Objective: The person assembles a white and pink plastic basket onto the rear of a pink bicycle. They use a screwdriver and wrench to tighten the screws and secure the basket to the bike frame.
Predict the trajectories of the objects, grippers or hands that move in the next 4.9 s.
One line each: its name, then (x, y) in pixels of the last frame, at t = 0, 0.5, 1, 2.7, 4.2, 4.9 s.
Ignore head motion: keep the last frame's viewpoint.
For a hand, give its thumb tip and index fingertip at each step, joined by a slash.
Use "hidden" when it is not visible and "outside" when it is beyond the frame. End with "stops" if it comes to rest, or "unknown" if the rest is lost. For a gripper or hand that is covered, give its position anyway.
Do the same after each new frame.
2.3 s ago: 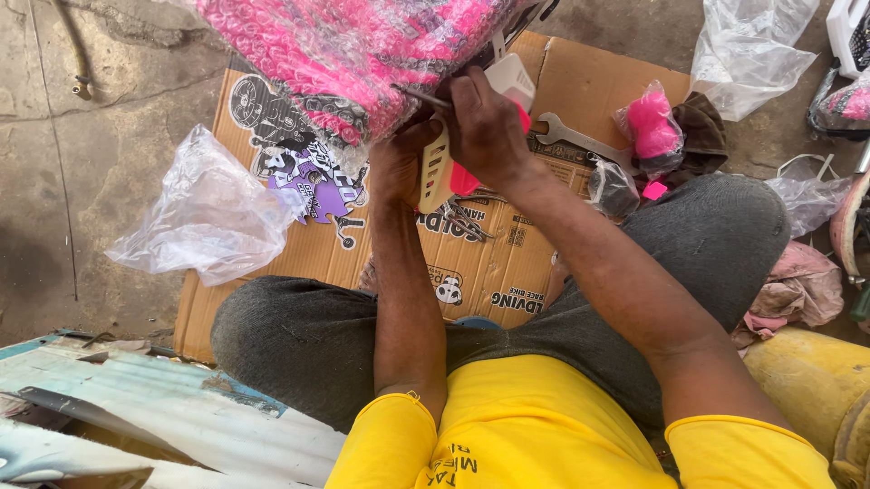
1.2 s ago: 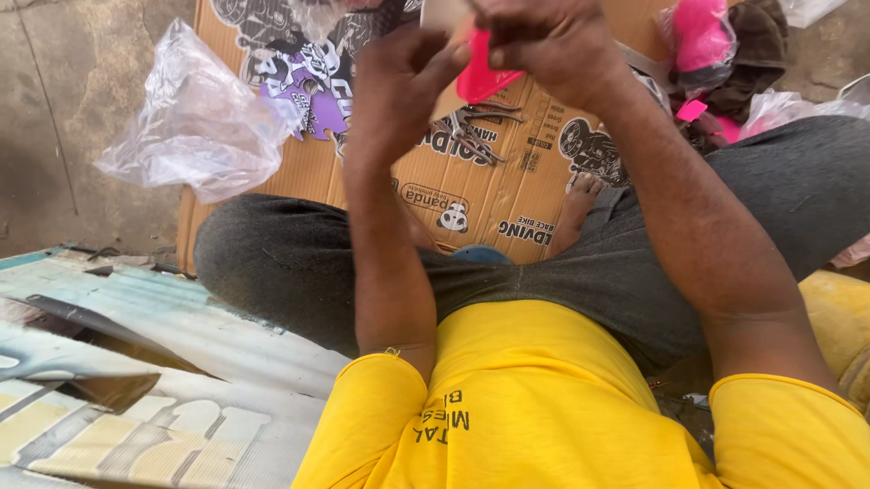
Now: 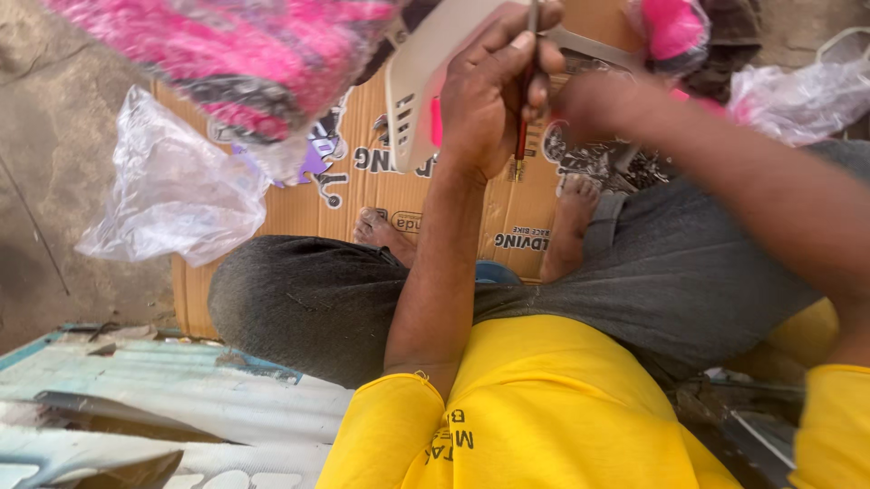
white and pink plastic basket: (432, 84) (432, 84) (432, 84) (432, 84) (477, 37) (373, 114)
red-handled screwdriver: (526, 88) (613, 37) (608, 30) hidden (599, 51) (599, 51)
left hand: (521, 39)/(551, 10) (593, 70)/(603, 55) (591, 62)/(595, 55) (487, 107)/(490, 89) outside outside

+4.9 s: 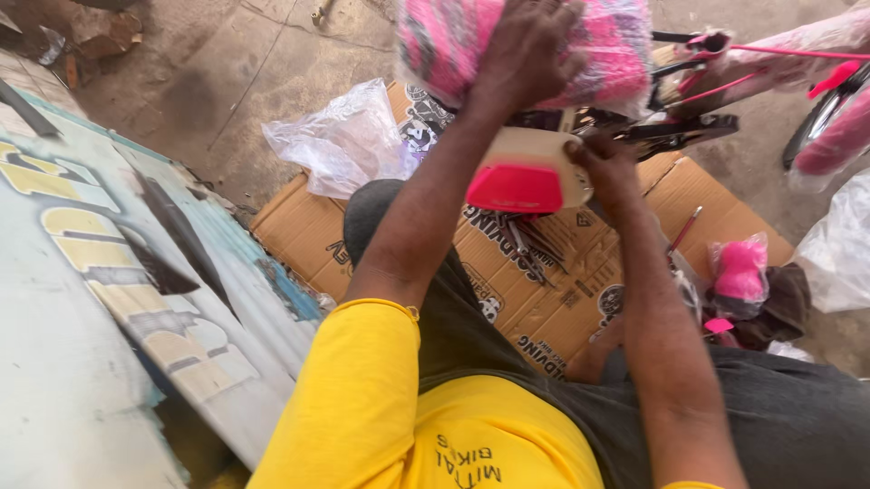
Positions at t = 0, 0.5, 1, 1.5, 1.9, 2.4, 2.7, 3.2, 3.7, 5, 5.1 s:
white and pink plastic basket: (523, 171) (528, 158) (551, 164) (551, 166) (525, 169) (531, 172) (537, 168) (528, 167) (498, 159) stops
left hand: (582, 56)/(577, 5) (566, 42)/(558, 0) (540, 111)/(531, 107) (557, 114)/(541, 118) (558, 118)/(540, 122) (552, 113)/(539, 115) (555, 106)/(540, 113) (546, 109)/(543, 109) (611, 116)/(607, 123) (623, 120)/(608, 141) (624, 120)/(607, 140)
right hand: (569, 147)/(567, 146) (571, 128)/(572, 131) (591, 129)/(569, 128) (547, 121)/(539, 109) (554, 102)/(546, 91) (556, 95)/(548, 86) (557, 109)/(550, 102) (583, 118)/(585, 116) (647, 116)/(647, 104) (632, 133)/(627, 132) (635, 138)/(630, 130)

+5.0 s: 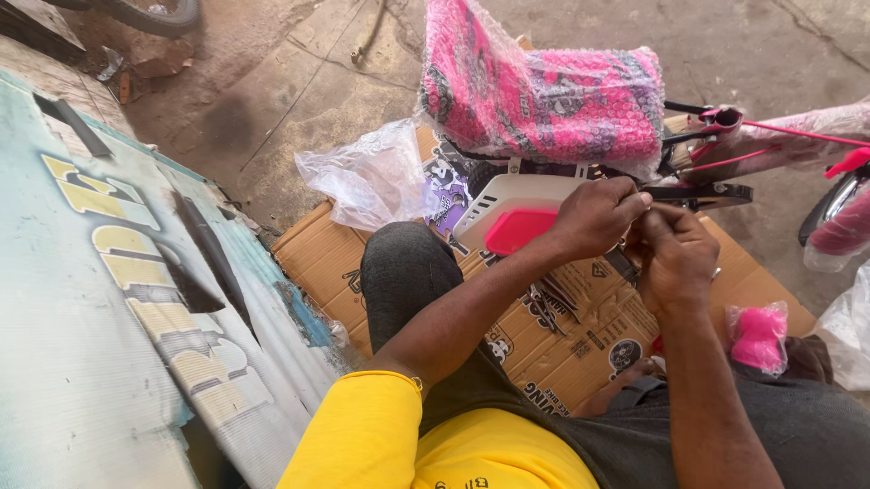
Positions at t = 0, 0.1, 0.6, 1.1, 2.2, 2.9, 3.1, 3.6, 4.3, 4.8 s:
white and pink plastic basket: (519, 215) (519, 215) (519, 215) (519, 215) (546, 227) (539, 222) (534, 217) (526, 217) (532, 215) (519, 226)
left hand: (647, 195)/(630, 211) (648, 195)/(630, 210) (643, 195)/(626, 207) (651, 204)/(635, 221) (553, 190)/(549, 176) (569, 188)/(573, 182) (566, 186)/(572, 181) (572, 178)/(577, 174) (584, 169)/(572, 179) (583, 172)/(572, 170)
right hand: (655, 208)/(651, 206) (658, 214)/(653, 205) (653, 216)/(652, 206) (666, 217)/(660, 212) (587, 193)/(588, 181) (588, 173)/(589, 172) (584, 175)/(585, 170) (582, 171)/(585, 169) (591, 176)/(594, 168) (595, 163)/(595, 157)

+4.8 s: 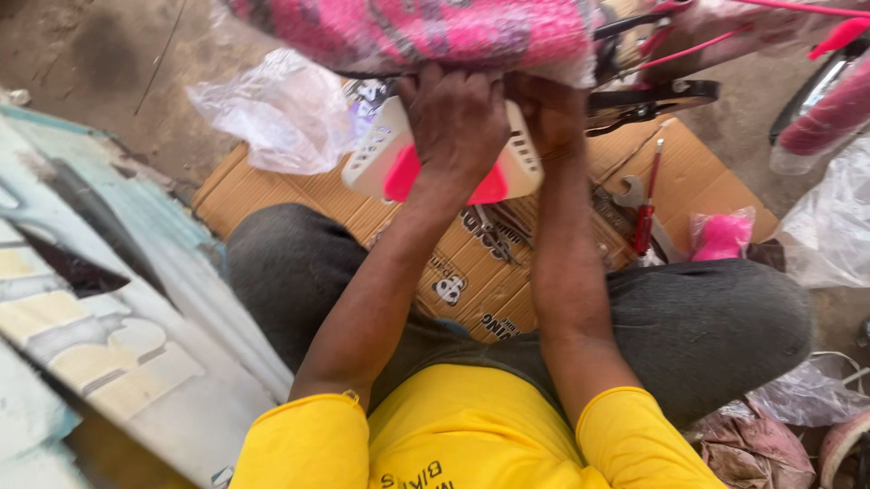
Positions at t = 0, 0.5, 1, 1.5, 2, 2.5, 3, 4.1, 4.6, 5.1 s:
white and pink plastic basket: (443, 155) (434, 162) (435, 166) (424, 166) (452, 168) (457, 159) (457, 162) (449, 168) stops
left hand: (499, 84)/(488, 82) (490, 99)/(477, 106) (489, 90)/(477, 92) (484, 106)/(468, 103) (492, 87)/(474, 94) (484, 86)/(478, 87) (481, 84)/(478, 81) (472, 95)/(466, 96) (468, 101)/(470, 102) (466, 97)/(461, 95)
right hand: (527, 66)/(527, 58) (506, 62)/(512, 64) (499, 82)/(512, 71) (494, 79)/(501, 82) (489, 91)/(494, 90) (481, 96)/(475, 93) (489, 102)/(483, 97) (463, 96)/(462, 92) (465, 109)/(465, 97) (464, 112)/(469, 95)

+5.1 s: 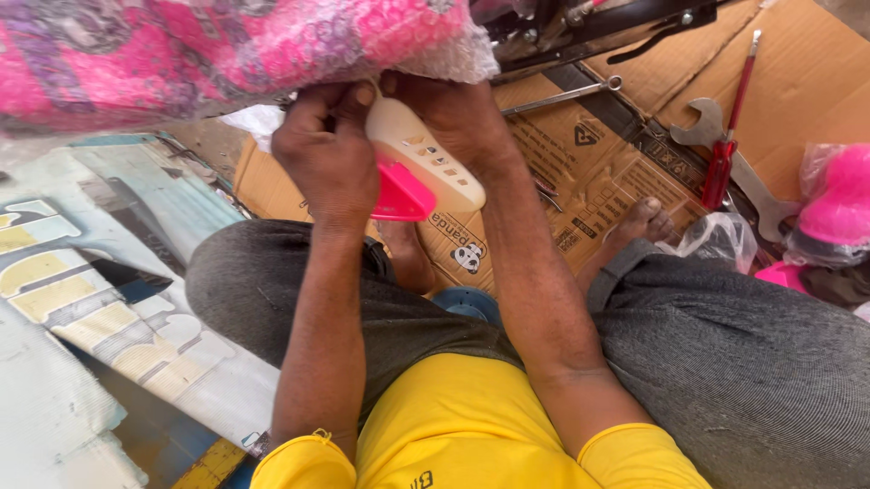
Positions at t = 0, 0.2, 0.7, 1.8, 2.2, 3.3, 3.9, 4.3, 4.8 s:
white and pink plastic basket: (397, 163) (397, 161) (363, 137) (335, 104) (331, 102) (350, 128) (358, 127) (352, 129) (351, 130)
left hand: (362, 83)/(357, 82) (366, 83)/(364, 82) (353, 50)/(357, 54) (361, 37)/(351, 27) (356, 44)/(351, 35) (359, 37)/(361, 46) (357, 43)/(352, 50) stops
right hand: (382, 93)/(384, 67) (402, 80)/(397, 56) (394, 59)/(393, 26) (391, 48)/outside (380, 50)/(364, 21) (429, 123)/(414, 77) (377, 21)/(367, 13) (384, 27)/(374, 5) (381, 41)/(365, 8)

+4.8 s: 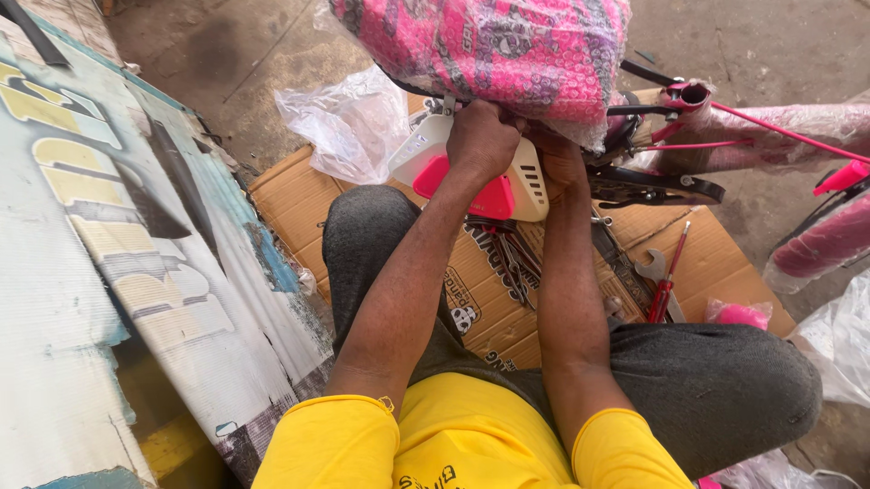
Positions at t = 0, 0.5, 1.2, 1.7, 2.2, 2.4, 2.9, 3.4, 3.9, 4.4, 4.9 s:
right hand: (527, 128)/(521, 107) (529, 125)/(522, 109) (520, 119)/(511, 108) (523, 122)/(513, 113) (524, 121)/(517, 109) (518, 118)/(510, 108) (526, 119)/(515, 115) (517, 127)/(511, 119) (518, 121)/(511, 116) (516, 114)/(512, 103) (516, 113)/(511, 100)

